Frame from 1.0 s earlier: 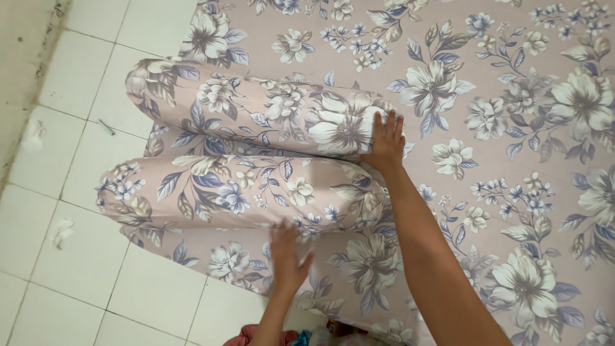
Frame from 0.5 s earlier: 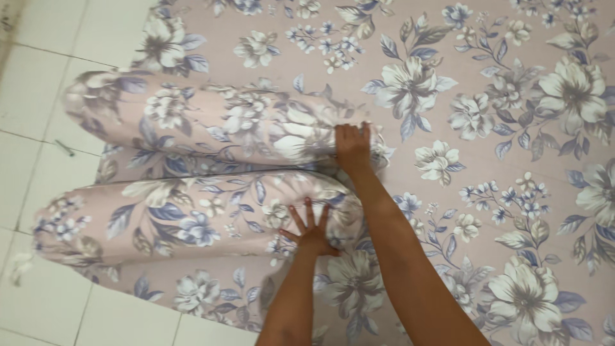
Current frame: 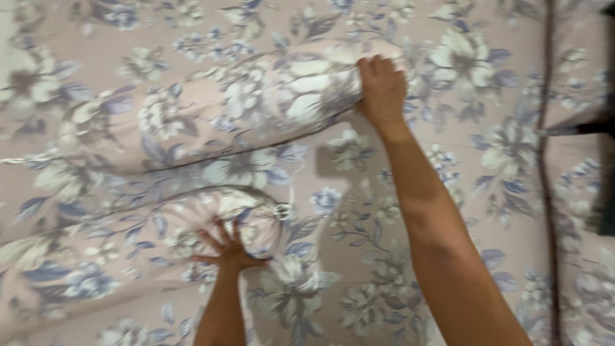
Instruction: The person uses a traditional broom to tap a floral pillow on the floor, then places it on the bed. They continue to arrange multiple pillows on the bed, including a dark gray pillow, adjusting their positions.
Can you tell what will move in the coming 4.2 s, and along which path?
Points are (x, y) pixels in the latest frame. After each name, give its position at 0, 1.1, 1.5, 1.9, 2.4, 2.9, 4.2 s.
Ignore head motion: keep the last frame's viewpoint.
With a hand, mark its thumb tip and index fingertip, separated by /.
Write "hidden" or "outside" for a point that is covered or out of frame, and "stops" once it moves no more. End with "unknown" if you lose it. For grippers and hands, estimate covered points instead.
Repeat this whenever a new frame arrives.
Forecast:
pink floral bolster pillow: (233, 108) (400, 105) stops
pink floral bolster pillow: (111, 258) (138, 234) (222, 244) (293, 240) (287, 233) (390, 188) (403, 188)
left hand: (269, 263)/(233, 220) (235, 242)/(223, 226) (344, 239)/(342, 216) (402, 238)/(388, 221) (235, 246)/(232, 257) (319, 207)/(310, 208) outside/(343, 345)
right hand: (361, 103)/(362, 66) (386, 189)/(417, 160) (396, 216)/(411, 196) (441, 232)/(455, 219) (414, 244)/(437, 235) (530, 218)/(563, 215) outside

